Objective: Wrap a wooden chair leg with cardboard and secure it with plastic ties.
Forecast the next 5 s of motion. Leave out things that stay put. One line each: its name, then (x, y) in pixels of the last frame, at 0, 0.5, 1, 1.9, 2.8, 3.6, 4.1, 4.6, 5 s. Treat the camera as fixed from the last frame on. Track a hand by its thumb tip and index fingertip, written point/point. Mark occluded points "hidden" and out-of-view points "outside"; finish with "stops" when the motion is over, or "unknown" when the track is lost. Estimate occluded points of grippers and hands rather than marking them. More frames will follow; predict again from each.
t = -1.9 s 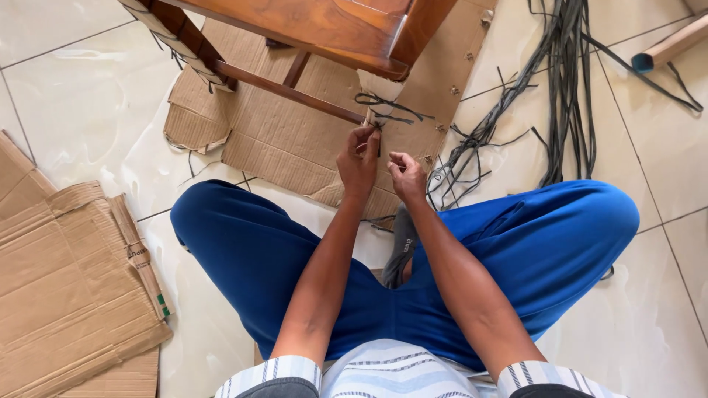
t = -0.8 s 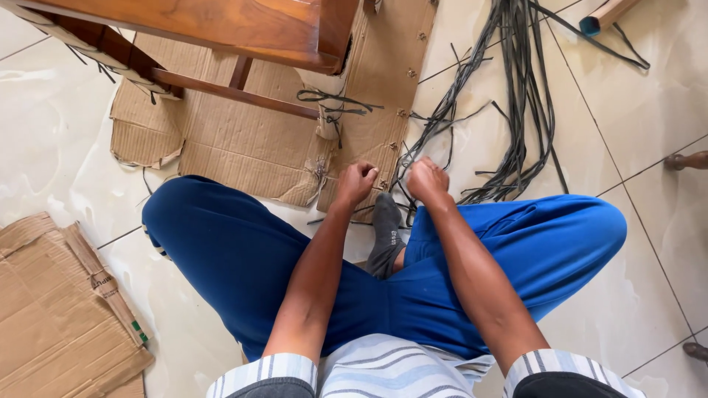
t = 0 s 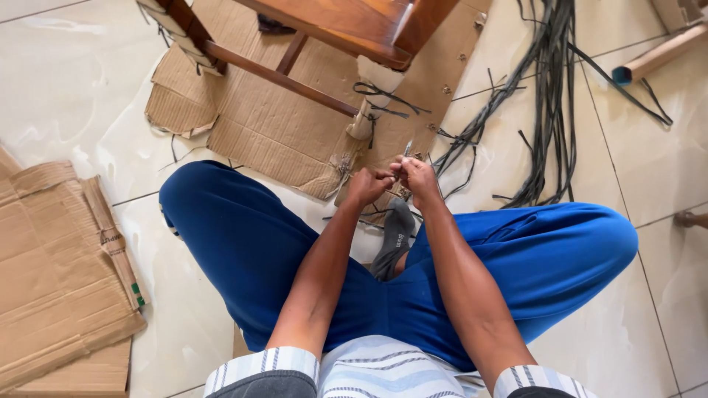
short black plastic tie: (405, 155) (397, 131) (377, 132) (372, 133) (368, 139) (366, 153) stops
left hand: (391, 182)/(393, 178) (357, 152)/(349, 133) (356, 145)/(361, 135) (353, 135)/(352, 138) (357, 156)/(355, 153) (366, 165)/(364, 164) (372, 178)/(369, 172) (359, 167)/(360, 167) (344, 151)/(358, 157)
right hand: (404, 159)/(397, 158) (402, 138)/(399, 133) (443, 135)/(422, 130) (402, 138)/(406, 144) (382, 162)/(380, 163) (367, 180)/(367, 178) (367, 168)/(369, 166) stops

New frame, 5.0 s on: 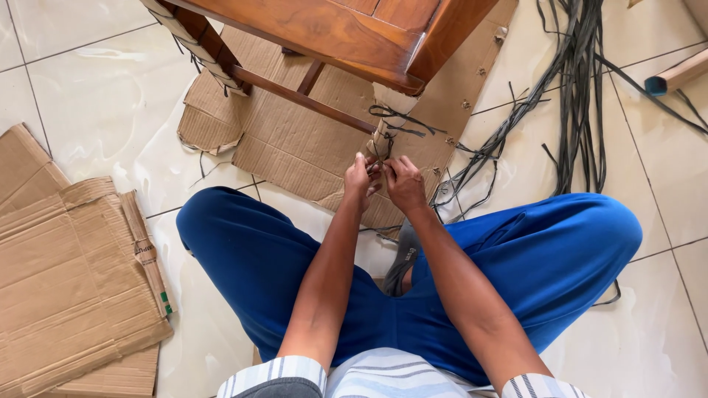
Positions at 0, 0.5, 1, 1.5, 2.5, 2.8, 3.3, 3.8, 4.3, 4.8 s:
left hand: (361, 154)/(375, 160) (379, 158)/(380, 161) (378, 168)/(378, 162) (369, 163)/(368, 163) (356, 164)/(356, 164) (355, 166)/(360, 162) (369, 171)/(379, 167) (372, 149)/(376, 150) (373, 147)/(377, 154) (377, 154)/(377, 153)
right hand: (384, 168)/(383, 167) (385, 165)/(386, 161) (385, 168)/(382, 164) (402, 153)/(401, 151) (410, 143)/(410, 143) (408, 154)/(406, 149) (387, 161)/(383, 149) (382, 159)/(381, 154) stops

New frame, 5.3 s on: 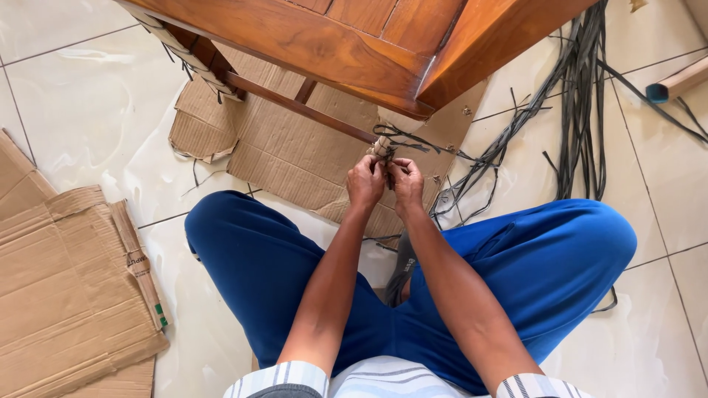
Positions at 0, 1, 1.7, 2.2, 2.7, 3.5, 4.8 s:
short black plastic tie: (386, 161) (381, 156) (384, 155) (384, 157) (386, 149) (396, 146) (396, 146)
left hand: (380, 165)/(381, 164) (380, 162)/(379, 159) (376, 155)/(375, 153) (380, 158)/(382, 155) (381, 165)/(382, 159) (430, 191)/(430, 190) (432, 192)/(432, 188)
right hand: (389, 163)/(393, 160) (383, 169)/(382, 161) (390, 166)/(389, 168) (388, 172)/(386, 170) (402, 192)/(399, 186) (472, 207)/(478, 197) (525, 173)/(523, 167)

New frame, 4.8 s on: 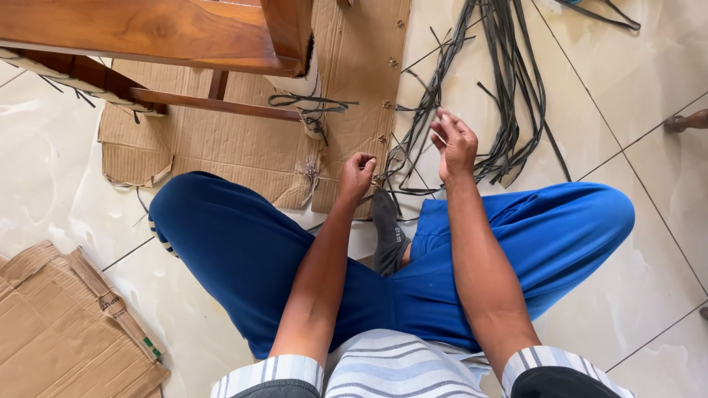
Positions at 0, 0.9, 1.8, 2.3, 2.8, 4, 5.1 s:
long black plastic tie: hidden (407, 147) (378, 131) (384, 134) (378, 142) (362, 147) (354, 167)
left hand: (374, 163)/(374, 159) (367, 166)/(368, 164) (355, 160)/(358, 160) (358, 163)/(360, 162) (358, 165)/(358, 153) (338, 152)/(337, 154) (311, 126)/(300, 102)
right hand: (447, 119)/(444, 113) (389, 173)/(388, 158) (387, 155)/(388, 153) (399, 138)/(393, 131) (365, 165)/(366, 157) (356, 160)/(358, 163) (366, 122)/(377, 111)

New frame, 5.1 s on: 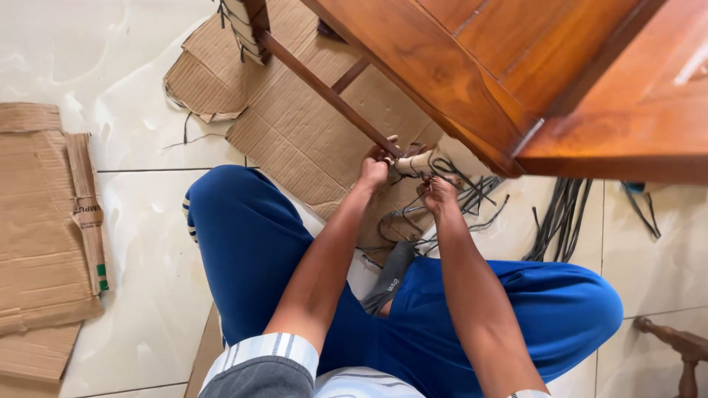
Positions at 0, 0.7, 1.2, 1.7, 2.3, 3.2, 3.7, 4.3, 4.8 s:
left hand: (389, 161)/(394, 135) (379, 165)/(378, 164) (383, 179)/(385, 171) (386, 183)/(390, 169) (381, 193)/(383, 181) (386, 209)/(387, 205) (387, 208)/(388, 206) (383, 204)/(386, 205) (380, 186)/(386, 186)
right hand: (426, 177)/(442, 175) (426, 196)/(428, 195) (412, 188)/(413, 189) (424, 189)/(423, 193) (401, 198)/(399, 199) (387, 225)/(387, 222) (394, 198)/(397, 196) stops

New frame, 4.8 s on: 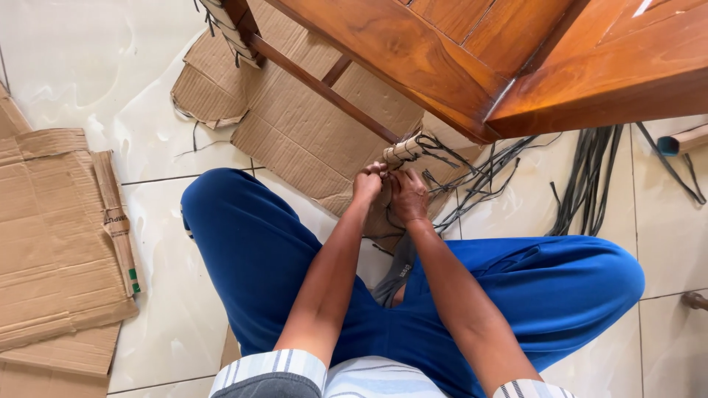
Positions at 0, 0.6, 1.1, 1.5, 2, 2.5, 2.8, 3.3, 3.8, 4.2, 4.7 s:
left hand: (379, 166)/(386, 166) (384, 170)/(386, 169) (381, 183)/(385, 175) (376, 177)/(376, 176) (375, 172)/(374, 173) (370, 170)/(371, 173) (369, 172)/(372, 171) (369, 177)/(378, 174) (378, 186)/(383, 186) (380, 178)/(385, 176) (388, 169)/(387, 167)
right hand: (391, 177)/(391, 175) (392, 175)/(392, 171) (389, 181)/(387, 176) (402, 179)/(403, 174) (415, 169)/(420, 170) (419, 168)/(420, 170) (416, 170)/(418, 167) (416, 172)/(413, 167) (395, 181)/(392, 171) (394, 177)/(394, 169) (393, 176)/(392, 173)

